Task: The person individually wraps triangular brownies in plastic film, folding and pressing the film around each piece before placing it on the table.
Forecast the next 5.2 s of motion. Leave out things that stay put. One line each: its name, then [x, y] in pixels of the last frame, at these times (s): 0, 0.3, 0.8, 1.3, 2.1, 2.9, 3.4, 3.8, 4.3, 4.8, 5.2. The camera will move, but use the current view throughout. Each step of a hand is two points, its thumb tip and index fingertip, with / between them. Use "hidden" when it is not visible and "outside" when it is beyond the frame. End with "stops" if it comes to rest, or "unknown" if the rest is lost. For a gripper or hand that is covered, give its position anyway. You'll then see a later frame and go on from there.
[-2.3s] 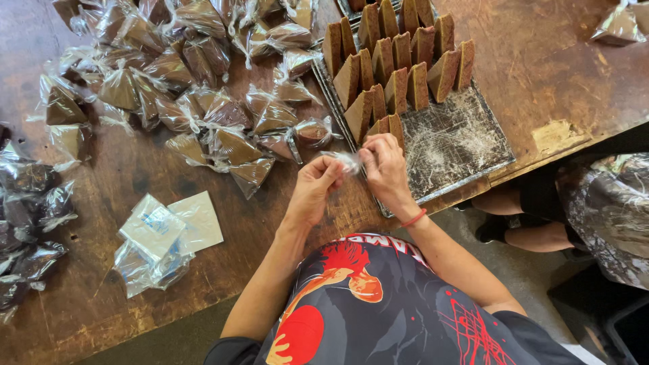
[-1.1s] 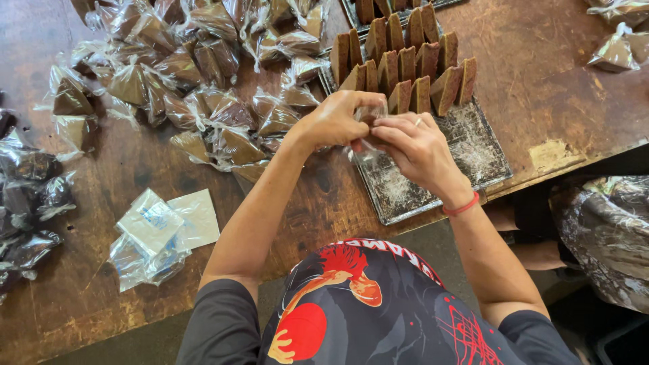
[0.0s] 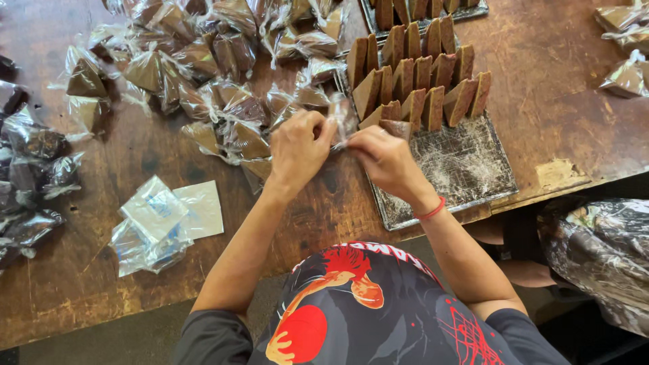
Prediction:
triangular brownie: [343, 116] [349, 185] [338, 163] [316, 166] [286, 169] stops
clear plastic bag: [343, 120] [348, 180] [337, 157] [310, 166] [284, 170] stops
flat stack of plastic bags: [199, 210] [199, 210] [199, 210] [199, 210] [270, 207] [319, 200] [317, 189] [339, 199] [351, 194] stops
clear plastic bag: hidden hidden hidden hidden hidden hidden hidden hidden hidden [357, 172] [337, 165]
left hand: [334, 121]/[327, 124] [349, 155]/[348, 162] [335, 142]/[335, 145] [294, 159]/[294, 159] [290, 208]/[294, 192] [317, 200]/[309, 186] [327, 182]/[324, 177] [358, 167]/[356, 128] [328, 147]/[348, 149] [360, 162]/[361, 156] [327, 143]/[337, 140]
right hand: [356, 145]/[356, 137] [350, 144]/[348, 139] [339, 155]/[337, 145] [333, 166]/[332, 165] [340, 164]/[337, 165] [352, 179]/[350, 181] [350, 167]/[348, 155] [348, 148]/[341, 142] [330, 179]/[331, 179] [362, 124]/[366, 141] [338, 148]/[346, 155]

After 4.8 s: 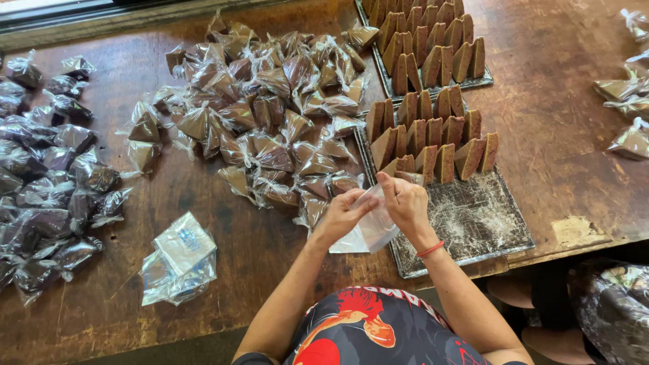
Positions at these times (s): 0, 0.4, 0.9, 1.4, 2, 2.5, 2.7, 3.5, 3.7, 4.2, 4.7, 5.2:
triangular brownie: [411, 179] [411, 179] [411, 179] [411, 179] [411, 179] [411, 179] [411, 179] [409, 163] [391, 194] [377, 183] [380, 172] [377, 200]
clear plastic bag: [376, 218] [358, 211] [410, 225] [389, 214] [406, 200] [384, 223] [384, 215] [385, 192] [382, 212] [375, 187] [380, 175] [389, 176]
small bunch of clear plastic bags: hidden hidden hidden hidden hidden [369, 252] [388, 247] [314, 200] [325, 187] [297, 190] [302, 192] [356, 137]
left hand: [379, 209]/[380, 204] [349, 190]/[359, 189] [363, 180]/[375, 180] [387, 178]/[382, 175] [383, 170]/[382, 167] [390, 191]/[388, 187] [362, 189]/[368, 181] [371, 185]/[385, 168] [388, 184]/[399, 153] [366, 181]/[378, 172] [368, 186]/[381, 161] [370, 183]/[369, 180]
right hand: [381, 175]/[385, 190] [359, 195]/[366, 202] [358, 210]/[368, 217] [395, 189]/[391, 200] [421, 179]/[413, 186] [391, 201]/[399, 195] [397, 204]/[399, 208] [422, 176]/[433, 159] [397, 203]/[392, 185] [379, 198]/[378, 180] [383, 194]/[381, 174] [404, 184]/[400, 184]

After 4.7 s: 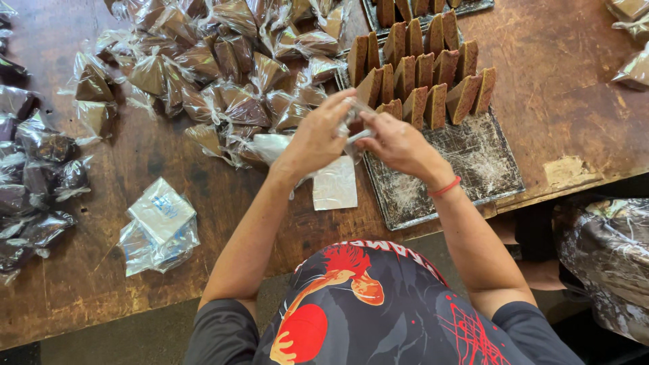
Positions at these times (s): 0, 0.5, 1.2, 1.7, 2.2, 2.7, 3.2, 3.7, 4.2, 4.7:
triangular brownie: [356, 120] [354, 153] [350, 200] [335, 181] [319, 153] [297, 113] stops
triangular brownie: [381, 109] [381, 109] [381, 109] [381, 109] [381, 109] [381, 109] [381, 109] [384, 122] [395, 101] [391, 115]
clear plastic bag: [354, 124] [359, 125] [350, 196] [337, 175] [320, 148] [297, 113] stops
clear plastic bag: hidden hidden hidden hidden hidden [371, 150] [358, 179] [339, 143] [348, 127] [349, 130]
small bunch of clear plastic bags: [271, 148] [325, 79] [310, 219] [326, 224] [277, 125] [335, 175] [352, 217] [257, 163] [285, 158] hidden
left hand: [344, 136]/[358, 107] [344, 133]/[342, 131] [353, 182]/[357, 187] [341, 170]/[344, 168] [297, 116]/[262, 87] [355, 119]/[357, 115] [354, 151]/[357, 157] [319, 143]/[330, 140] [327, 113]/[330, 95] [343, 122]/[354, 101]
right hand: [361, 144]/[358, 122] [381, 133]/[377, 133] [354, 169]/[351, 165] [347, 176]/[345, 170] [338, 154]/[344, 124] [397, 126]/[391, 139] [372, 156]/[372, 152] [370, 139]/[369, 136] [415, 115]/[420, 105] [409, 129]/[414, 120]

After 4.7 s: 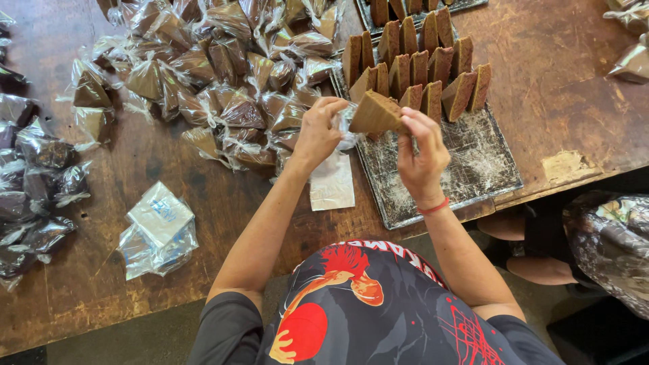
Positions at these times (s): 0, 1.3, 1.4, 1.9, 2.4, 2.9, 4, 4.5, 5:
triangular brownie: [375, 115] [350, 126] [354, 154] [357, 141] [352, 160] [342, 146] hidden hidden hidden
clear plastic bag: [344, 129] [351, 122] [355, 136] [354, 136] [353, 154] [344, 141] hidden hidden hidden
clear plastic bag: hidden hidden hidden hidden hidden hidden [354, 156] [348, 178] [345, 158]
small bunch of clear plastic bags: hidden [261, 138] [248, 127] [248, 139] [313, 184] [333, 186] [304, 178] [347, 201] [271, 171]
left hand: [337, 122]/[348, 100] [344, 120]/[345, 90] [336, 107]/[335, 100] [331, 118]/[330, 108] [351, 139]/[354, 142] [348, 128]/[350, 129] [319, 108]/[323, 105] [345, 132]/[343, 130] [334, 158]/[341, 151]
right hand: [403, 126]/[407, 117] [368, 135]/[371, 129] [376, 120]/[380, 118] [381, 123]/[379, 117] [358, 126]/[354, 121] [349, 141]/[347, 132] [367, 126]/[362, 131] [343, 152]/[356, 138] [364, 154]/[369, 155]

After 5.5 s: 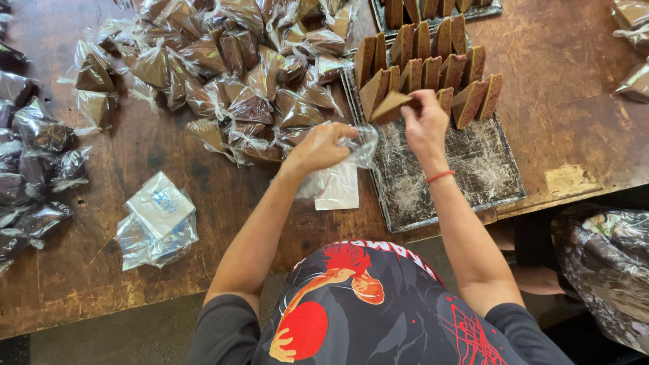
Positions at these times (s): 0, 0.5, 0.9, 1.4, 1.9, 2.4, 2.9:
triangular brownie: [390, 105] [377, 133] [355, 162] [345, 108] [360, 166] [348, 163] [272, 97]
clear plastic bag: [358, 146] [375, 135] [360, 145] [345, 116] [359, 160] [348, 158] [272, 97]
small bunch of clear plastic bags: [311, 185] [297, 147] [256, 128] [262, 160] [291, 141] [332, 184] [336, 142]
left hand: [342, 149]/[356, 132] [361, 132]/[379, 104] [351, 114]/[345, 110] [337, 117]/[332, 120] [360, 149]/[361, 140] [346, 142]/[344, 141] [341, 116]/[330, 88]
right hand: [405, 106]/[410, 97] [375, 142]/[371, 136] [390, 122]/[391, 124] [358, 147]/[360, 139] [369, 138]/[363, 136] [362, 152]/[361, 147] [344, 136]/[350, 128]

